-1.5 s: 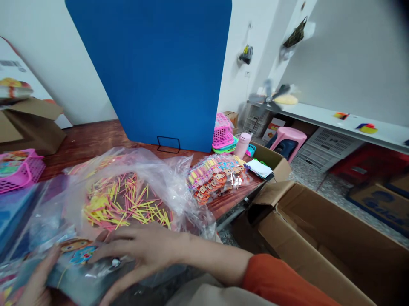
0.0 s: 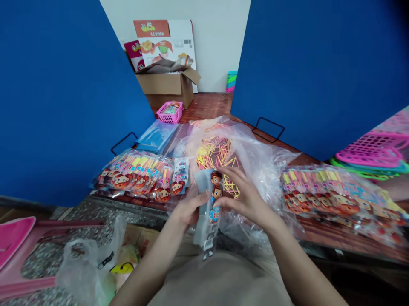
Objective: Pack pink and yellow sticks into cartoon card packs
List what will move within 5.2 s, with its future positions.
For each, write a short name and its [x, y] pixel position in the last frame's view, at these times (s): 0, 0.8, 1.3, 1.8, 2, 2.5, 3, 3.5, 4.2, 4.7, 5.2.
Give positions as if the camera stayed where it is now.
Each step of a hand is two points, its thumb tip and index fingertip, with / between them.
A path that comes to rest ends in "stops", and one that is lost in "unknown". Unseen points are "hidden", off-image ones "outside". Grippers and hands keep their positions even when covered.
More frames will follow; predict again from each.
stack of empty cartoon packs: [210, 208] [205, 211] [204, 210] [205, 204] [208, 212] [264, 160] [266, 167] [244, 156] [201, 194] [199, 187] [187, 175]
small stack of empty cartoon packs: hidden hidden hidden hidden hidden [180, 202] [174, 165] [171, 139] stops
left hand: [211, 194]/[216, 181] [213, 188]/[220, 182] [214, 188]/[216, 179] [215, 186]/[218, 181] [215, 190]/[225, 194] [195, 181]/[202, 194] unknown
right hand: [215, 200]/[218, 169] [211, 203]/[220, 182] [210, 203]/[217, 179] [211, 207]/[223, 187] [217, 207]/[222, 194] [282, 154]/[289, 151] [285, 166]/[292, 165] [256, 162]/[266, 166] [213, 179]/[217, 170] [205, 169]/[209, 167] [189, 162]/[192, 159]

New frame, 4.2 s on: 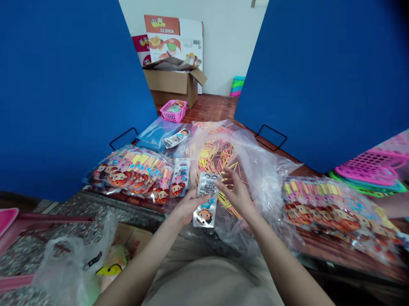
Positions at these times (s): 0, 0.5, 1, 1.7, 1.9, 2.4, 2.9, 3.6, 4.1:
stack of empty cartoon packs: [206, 200] [206, 191] [191, 177] stops
cartoon boy card pack: hidden hidden hidden hidden hidden [204, 195] [171, 182] [201, 197] [196, 196]
left hand: [214, 198]/[212, 193] [210, 192]/[204, 182] unknown
right hand: [218, 183]/[221, 174] [209, 173]/[212, 171] [191, 163]/[194, 161] [194, 158]/[194, 161] [195, 154]/[193, 156] [206, 166]/[211, 173] [196, 159]/[202, 165] [218, 188]/[218, 183] [202, 169]/[206, 171]

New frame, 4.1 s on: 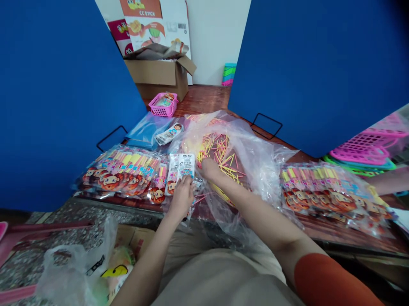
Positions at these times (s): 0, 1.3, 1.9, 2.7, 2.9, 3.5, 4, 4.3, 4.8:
cartoon boy card pack: [194, 192] hidden [207, 205] [214, 208] [213, 207] [216, 207] [220, 203] stops
bunch of pink and yellow sticks: hidden hidden [233, 165] [237, 160] [238, 160] [234, 165] [231, 170] [230, 174] [226, 185]
right hand: [198, 164]/[203, 165] [221, 188]/[218, 182] [228, 169]/[230, 177] [236, 158]/[234, 165] [237, 158]/[234, 164] [235, 163]/[229, 167] [231, 167]/[227, 165] [235, 163]/[226, 167] [248, 156]/[239, 160]

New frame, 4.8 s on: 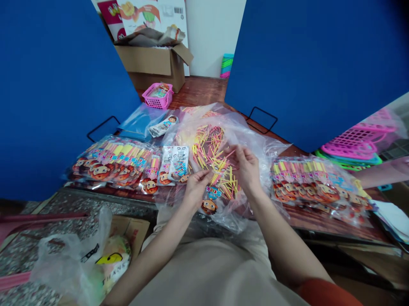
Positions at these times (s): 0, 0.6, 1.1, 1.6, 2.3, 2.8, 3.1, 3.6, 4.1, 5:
cartoon boy card pack: [213, 193] [209, 191] [211, 190] [208, 190] [210, 183] [148, 162] [139, 163] [139, 167] stops
cartoon boy card pack: hidden hidden hidden hidden hidden hidden hidden hidden [187, 181] [196, 192]
bunch of pink and yellow sticks: [217, 177] [211, 180] [213, 178] [210, 179] [211, 172] [150, 153] [141, 156] stops
left hand: [216, 173]/[214, 173] [211, 170]/[211, 171] [212, 169]/[213, 171] [210, 169]/[210, 171] [216, 181]/[213, 181] [157, 163]/[151, 160] [137, 164]/[132, 153] [180, 160]/[172, 160] [191, 160]/[185, 151] [197, 174]/[196, 180]
right hand: [237, 148]/[230, 152] [214, 171]/[215, 168] [213, 170]/[216, 175] [212, 172]/[215, 172] [209, 174]/[214, 154] [200, 172]/[201, 165] [197, 174]/[198, 172] [197, 169]/[198, 170] [189, 172]/[193, 164] [216, 168]/[220, 162]

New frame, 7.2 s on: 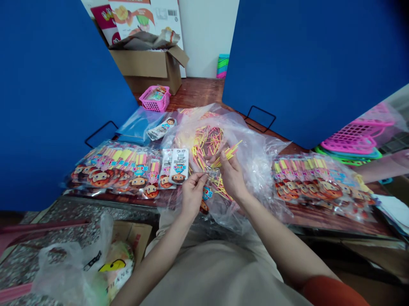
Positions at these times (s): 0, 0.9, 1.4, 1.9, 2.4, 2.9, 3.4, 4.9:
cartoon boy card pack: [206, 194] [210, 194] [206, 195] [207, 195] [209, 182] [212, 190] [210, 191] [140, 172]
bunch of pink and yellow sticks: [226, 156] [213, 181] [207, 183] [209, 184] [214, 177] [216, 178] [211, 178] [143, 160]
left hand: [208, 175]/[208, 177] [211, 176]/[209, 175] [208, 176]/[205, 175] [207, 177]/[204, 176] [190, 167]/[202, 170] [217, 192]/[213, 184] [216, 189]/[213, 185] [180, 165]/[172, 167]
right hand: [224, 153]/[212, 159] [235, 147]/[225, 146] [209, 174]/[212, 170] [208, 178]/[207, 170] [220, 170]/[219, 171] [216, 164]/[219, 167] [214, 167]/[211, 161] [210, 166]/[210, 166]

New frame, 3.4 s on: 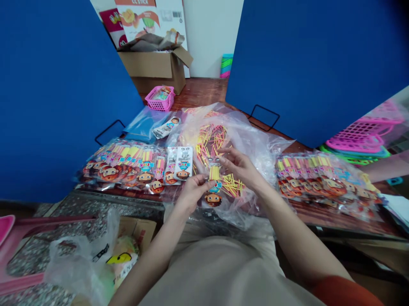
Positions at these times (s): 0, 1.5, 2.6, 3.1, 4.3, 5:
cartoon boy card pack: [214, 184] [147, 167] stops
cartoon boy card pack: hidden hidden [185, 166] [201, 188] [197, 188] [200, 191]
bunch of pink and yellow sticks: [214, 173] [149, 156] stops
left hand: [219, 183]/[217, 180] [185, 162]/[176, 164] [185, 163]/[187, 165] [203, 169]/[202, 176] [198, 170]/[197, 173] [202, 172]/[201, 178]
right hand: [217, 163]/[214, 157] [213, 163]/[213, 162] [204, 158]/[205, 151] [222, 160]/[219, 164] [222, 164]/[224, 168] [224, 176]/[223, 175]

